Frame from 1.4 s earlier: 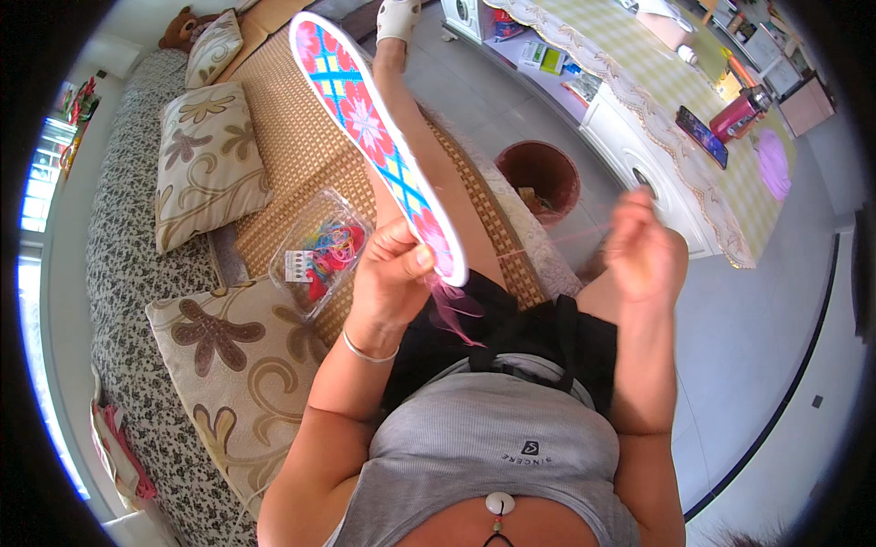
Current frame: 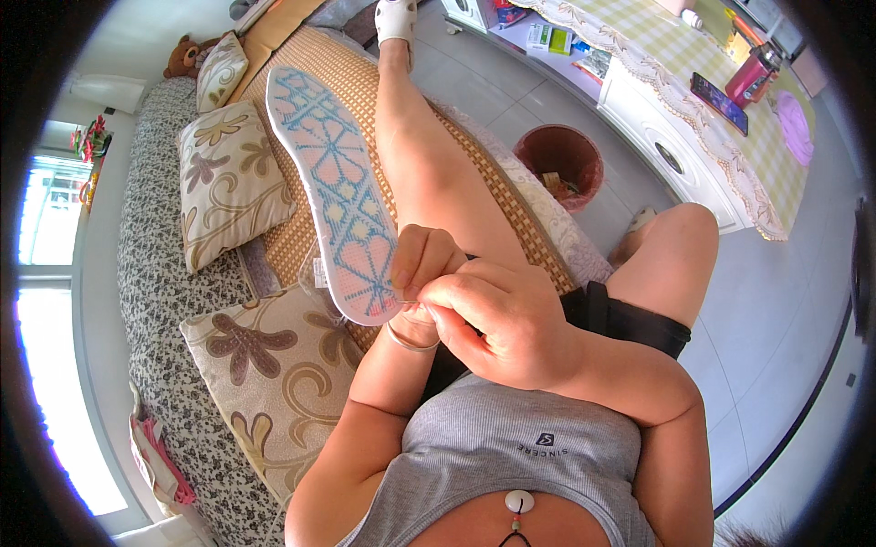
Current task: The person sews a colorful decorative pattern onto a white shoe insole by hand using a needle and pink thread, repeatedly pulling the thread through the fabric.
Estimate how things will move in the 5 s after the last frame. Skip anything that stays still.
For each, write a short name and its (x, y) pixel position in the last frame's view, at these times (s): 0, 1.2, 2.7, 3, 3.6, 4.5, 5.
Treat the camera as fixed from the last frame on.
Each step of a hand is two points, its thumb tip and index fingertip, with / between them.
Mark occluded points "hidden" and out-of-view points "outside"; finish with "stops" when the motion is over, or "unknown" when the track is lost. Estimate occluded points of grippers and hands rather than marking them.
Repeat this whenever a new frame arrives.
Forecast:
colorful embroidered shoe insole: (342, 196) (434, 137) (376, 197) (370, 197) (374, 195) (436, 141) (434, 143)
sewing needle with pink thread: (413, 301) (497, 282) (439, 310) (426, 316) (423, 320) (502, 287) (499, 290)
left hand: (409, 278)/(398, 289) (471, 244)/(479, 240) (432, 302)/(423, 278) (426, 290)/(431, 271) (423, 283)/(439, 278) (492, 255)/(498, 248) (489, 258)/(492, 257)
right hand: (439, 305)/(433, 301) (514, 258)/(504, 249) (471, 308)/(464, 301) (463, 318)/(449, 311) (459, 323)/(446, 316) (527, 267)/(516, 249) (523, 269)/(514, 249)

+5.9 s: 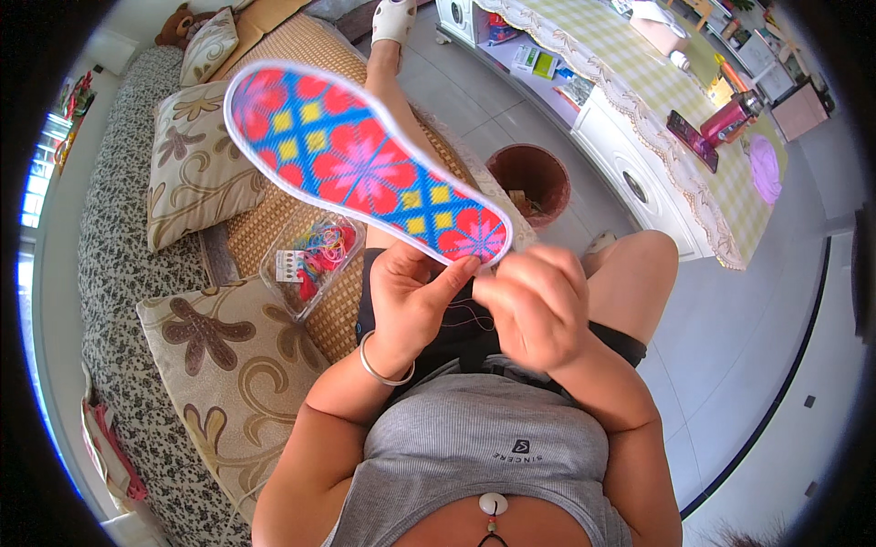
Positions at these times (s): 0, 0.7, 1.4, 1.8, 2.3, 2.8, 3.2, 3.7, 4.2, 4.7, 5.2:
colorful embroidered shoe insole: (372, 175) (278, 167) (345, 198) (338, 210) (344, 208) (342, 210) (351, 276) (342, 235) (381, 189) (293, 172) (356, 184)
sewing needle with pink thread: (476, 276) (807, 315) (499, 252) (497, 251) (503, 254) (504, 255) (499, 258) (522, 256) (546, 224) (758, 289) (412, 295)
left hand: (471, 262)/(465, 233) (379, 197)/(371, 190) (473, 253)/(463, 237) (472, 256)/(464, 243) (477, 257)/(469, 245) (477, 257)/(470, 244) (483, 268)/(475, 257) (474, 257)/(470, 245) (475, 271)/(479, 248) (344, 222)/(346, 221) (369, 256)/(378, 276)
right hand: (493, 288)/(495, 276) (823, 325)/(822, 318) (518, 271)/(523, 263) (517, 275)/(527, 282) (520, 278)/(532, 285) (520, 278)/(535, 286) (518, 273)/(520, 271) (525, 254)/(522, 249) (599, 210)/(588, 205) (771, 293)/(772, 292) (442, 295)/(438, 292)

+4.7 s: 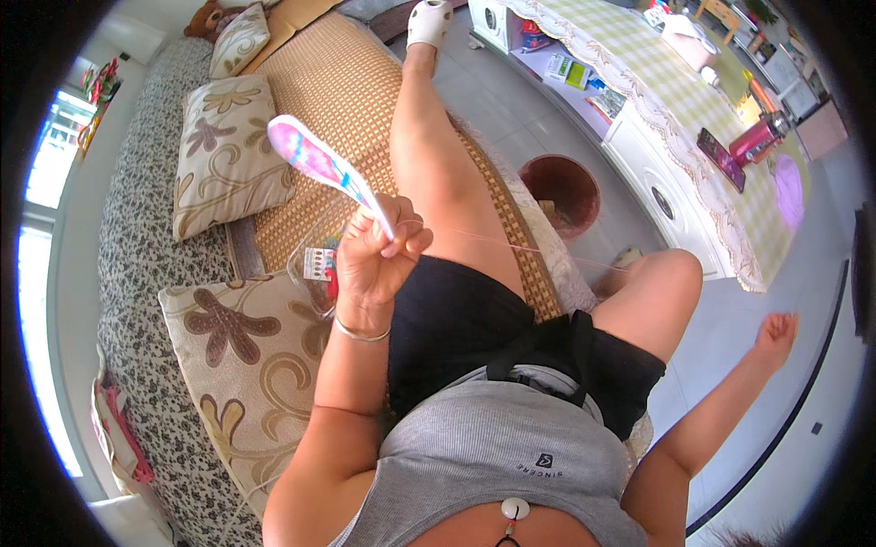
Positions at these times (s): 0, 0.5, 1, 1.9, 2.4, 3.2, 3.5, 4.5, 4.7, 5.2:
colorful embroidered shoe insole: (337, 171) (402, 188) (405, 191) (413, 195) (436, 192) (461, 162) (472, 196) (454, 205) stops
sewing needle with pink thread: (780, 317) (453, 303) (442, 302) (445, 306) (468, 297) (515, 304) (486, 301) (471, 316) stops
left hand: (386, 224)/(388, 223) (411, 261)/(417, 281) (419, 274)/(427, 288) (433, 283)/(443, 288) (461, 270)/(470, 271) (510, 274)/(517, 259) (475, 277)/(481, 288) (472, 309)/(468, 305) (477, 307)/(470, 303) (486, 307)/(475, 304)
right hand: (792, 322)/(793, 322) (482, 304)/(479, 302) (469, 310)/(468, 305) (473, 312)/(470, 307) (492, 293)/(490, 286) (540, 284)/(533, 277) (497, 306)/(506, 302) (480, 322)/(501, 322) stops

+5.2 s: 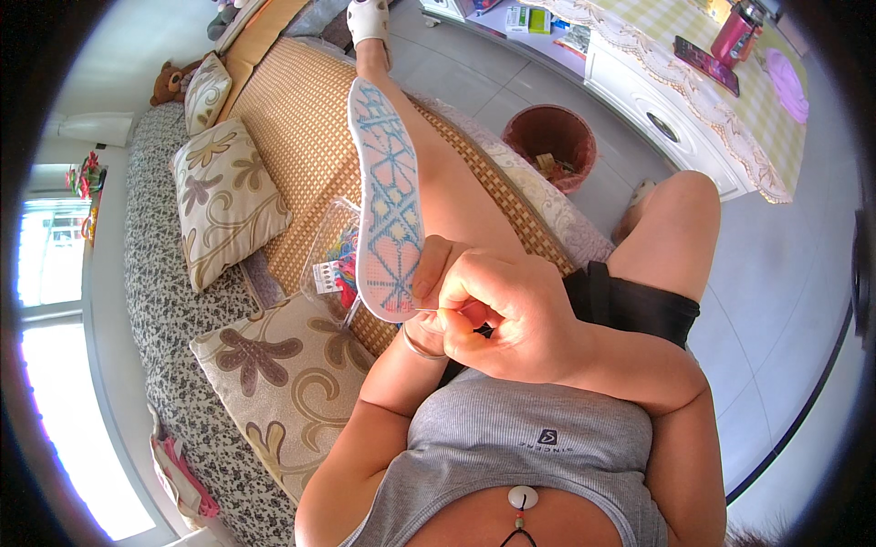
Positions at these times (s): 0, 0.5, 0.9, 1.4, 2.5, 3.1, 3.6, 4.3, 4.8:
colorful embroidered shoe insole: (389, 200) (405, 187) (365, 177) (357, 174) (319, 244) (320, 254) (324, 270) (334, 293) (364, 200)
sewing needle with pink thread: (426, 310) (452, 301) (480, 252) (467, 267) (475, 232) (479, 232) (482, 230) (477, 245) (524, 202)
left hand: (447, 292)/(445, 290) (433, 265)/(446, 259) (467, 246)/(463, 229) (469, 234)/(461, 214) (450, 237)/(441, 235) (458, 242)/(443, 231) (462, 249)/(447, 237) (466, 251)/(456, 237) (482, 268)/(484, 249)
right hand: (442, 314)/(461, 312) (464, 293)/(469, 292) (545, 224)/(547, 205) (515, 285)/(510, 273) (503, 247)/(500, 240) (509, 247)/(503, 239) (509, 250)/(505, 244) (496, 241)/(508, 236) (542, 187)/(537, 191)

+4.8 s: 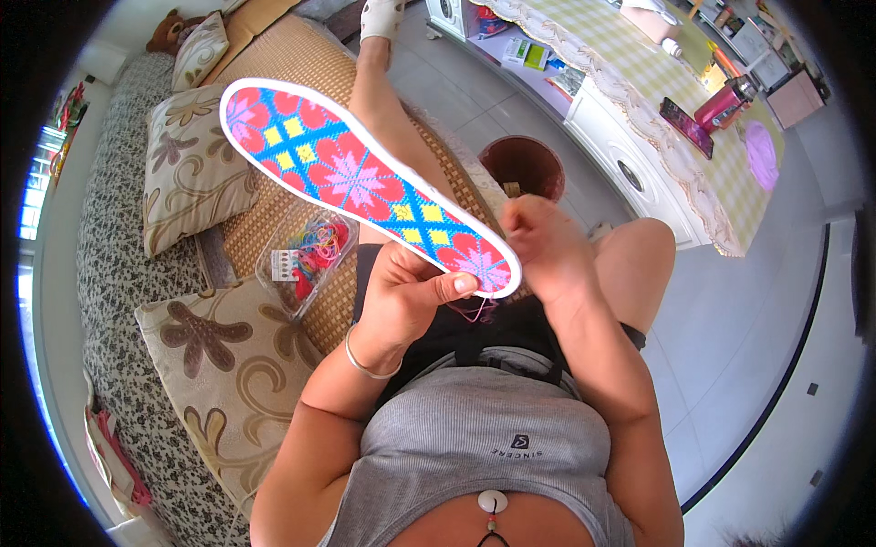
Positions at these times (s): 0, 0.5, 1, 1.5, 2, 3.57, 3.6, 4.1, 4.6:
colorful embroidered shoe insole: (367, 189) (286, 170) (391, 148) (423, 148) (432, 139) (395, 173) (394, 173) (438, 156) (448, 159)
sewing needle with pink thread: (506, 222) (760, 295) (503, 239) (495, 275) (492, 291) (414, 284) (414, 284) (486, 285) (486, 287)
left hand: (469, 274)/(473, 257) (346, 218)/(348, 209) (449, 253)/(447, 249) (467, 262)/(469, 243) (469, 269)/(475, 244) (414, 249)/(433, 248) (414, 249)/(433, 248) (451, 258)/(457, 234) (474, 270)/(473, 244)
right hand: (526, 210)/(520, 214) (773, 286)/(773, 295) (524, 237)/(520, 234) (503, 251)/(506, 256) (524, 248)/(515, 243) (442, 303)/(442, 291) (443, 303)/(441, 290) (482, 273)/(478, 267) (502, 274)/(489, 262)

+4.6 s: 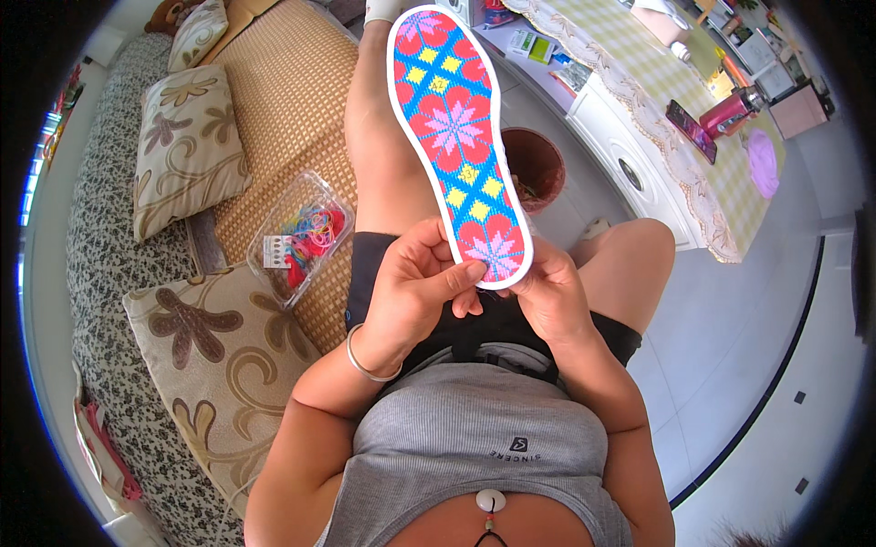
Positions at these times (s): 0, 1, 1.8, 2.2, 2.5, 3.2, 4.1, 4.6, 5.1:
colorful embroidered shoe insole: (458, 146) (458, 157) (428, 170) (434, 172) (456, 164) (427, 141) (391, 127) (376, 136) (383, 171)
sewing needle with pink thread: (493, 282) (493, 286) (455, 288) (454, 291) (471, 294) (490, 271) (607, 230) (508, 244) (493, 250)
left hand: (481, 264)/(480, 236) (468, 258)/(484, 240) (429, 256)/(429, 256) (446, 258)/(442, 261) (449, 263)/(462, 250) (479, 265)/(475, 237) (457, 225)/(447, 198) (472, 246)/(462, 218) (478, 263)/(469, 248)
right hand: (508, 269)/(495, 256) (500, 275)/(503, 274) (476, 296)/(491, 292) (474, 299)/(489, 294) (481, 287)/(492, 288) (514, 277)/(515, 261) (626, 231)/(633, 219) (528, 262)/(531, 250) (507, 268)/(512, 261)

